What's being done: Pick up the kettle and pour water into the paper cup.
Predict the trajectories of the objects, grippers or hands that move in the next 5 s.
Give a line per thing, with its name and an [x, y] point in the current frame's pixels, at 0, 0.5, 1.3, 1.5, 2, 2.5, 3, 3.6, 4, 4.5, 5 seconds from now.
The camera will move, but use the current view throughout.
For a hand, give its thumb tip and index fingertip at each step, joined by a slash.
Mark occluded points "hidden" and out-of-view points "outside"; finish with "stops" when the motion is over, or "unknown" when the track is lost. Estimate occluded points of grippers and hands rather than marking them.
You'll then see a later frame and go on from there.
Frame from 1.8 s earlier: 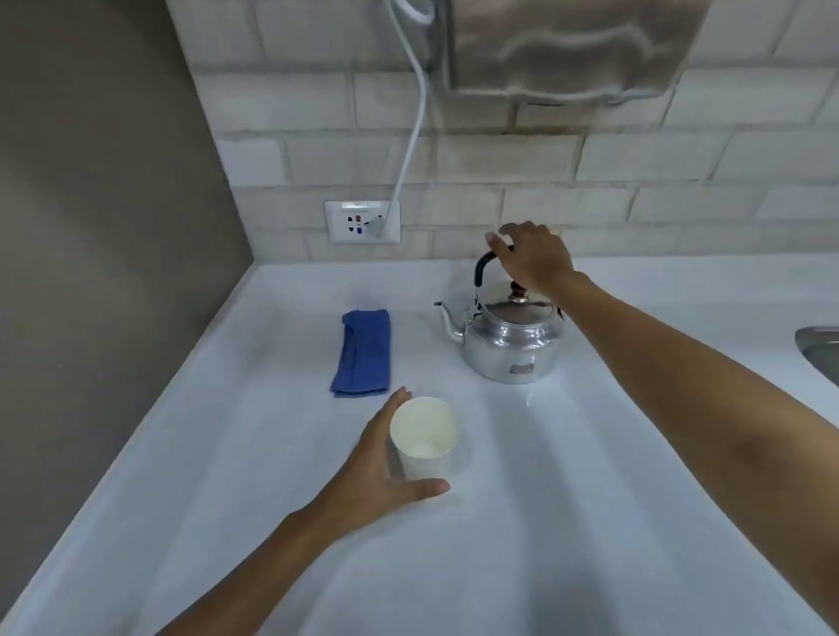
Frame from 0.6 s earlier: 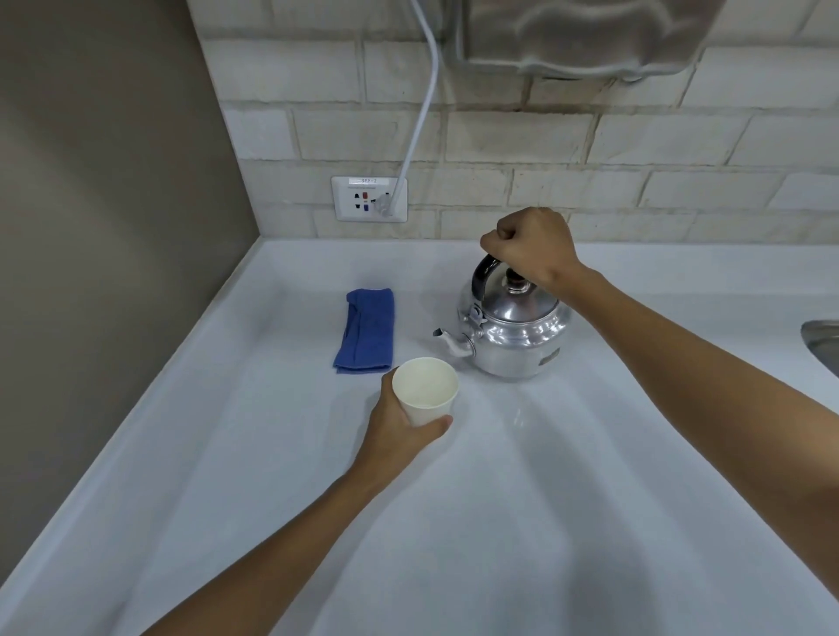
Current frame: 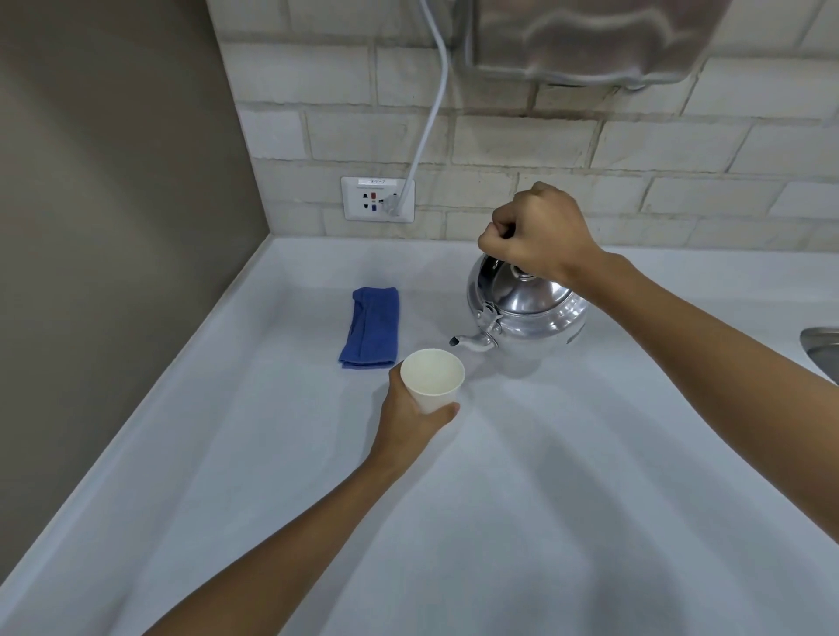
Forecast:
silver kettle with black handle: [527, 302] [523, 287] [523, 286] [525, 286] [525, 286] [526, 286] [527, 285] [527, 283] [528, 282] [531, 325] [521, 314]
right hand: [501, 228]/[523, 238] [484, 227]/[506, 240] [482, 224]/[504, 238] [484, 222]/[506, 239] [486, 222]/[509, 238] [486, 222]/[508, 238] [487, 220]/[510, 237] [488, 221]/[510, 235] [490, 220]/[513, 235] [514, 225]/[542, 236] [525, 222]/[541, 238]

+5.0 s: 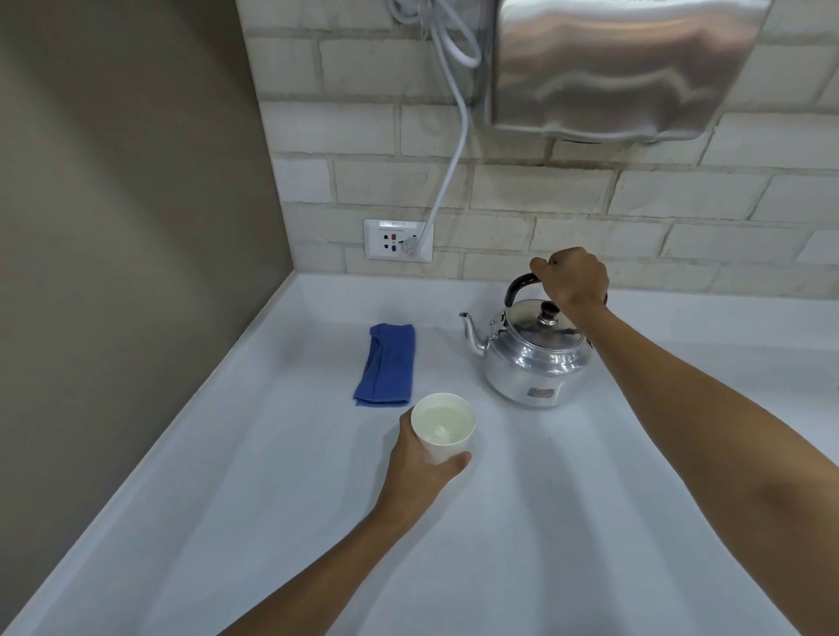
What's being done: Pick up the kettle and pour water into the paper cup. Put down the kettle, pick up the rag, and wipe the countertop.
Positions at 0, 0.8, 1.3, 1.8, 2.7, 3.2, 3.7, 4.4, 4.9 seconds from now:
blue folded rag: [388, 365] [388, 365] [392, 364] [392, 409] [342, 518] [402, 588] [416, 595] [468, 610] [526, 497]
left hand: [472, 456]/[429, 408] [378, 417]/[364, 363] [402, 360]/[391, 337] [390, 409]/[409, 382] [352, 513]/[353, 462] [420, 598]/[421, 551] [444, 618]/[434, 578] [358, 481]/[342, 442] [358, 480]/[342, 440]
right hand: [541, 268]/[557, 284] [510, 397]/[518, 375] [488, 445]/[505, 415] [490, 446]/[503, 418] [491, 446]/[504, 418] [491, 446]/[505, 419] [491, 447]/[506, 422] [458, 603]/[466, 544] [512, 480]/[505, 432]

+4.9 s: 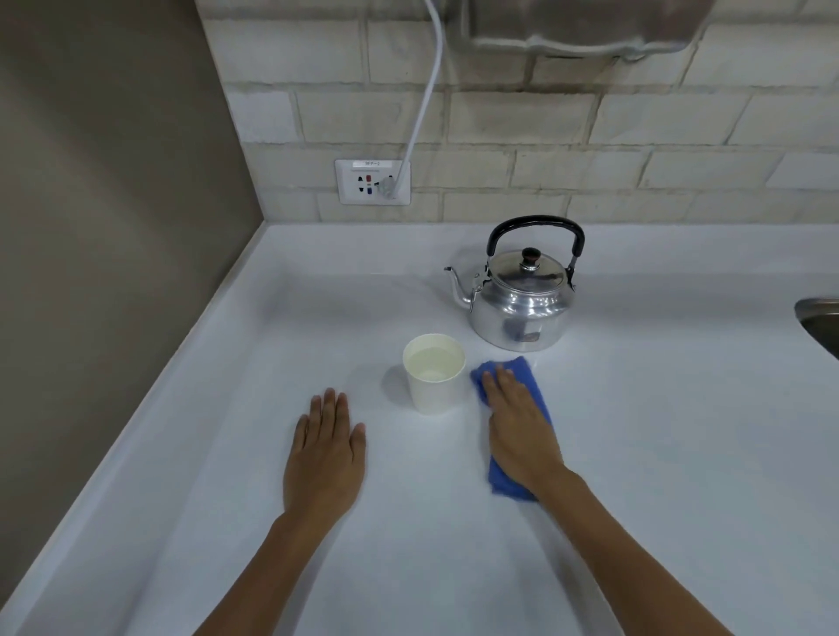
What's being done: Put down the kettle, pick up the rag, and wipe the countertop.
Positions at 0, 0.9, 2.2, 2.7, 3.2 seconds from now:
blue folded rag: [515, 425] [529, 453] [371, 413] [365, 369] [377, 339]
left hand: [355, 422]/[335, 387] [354, 422]/[335, 386] [388, 392]/[374, 362] [380, 355]/[366, 328] [392, 332]/[394, 307]
right hand: [502, 410]/[494, 367] [516, 446]/[506, 396] [508, 385]/[502, 357] stops

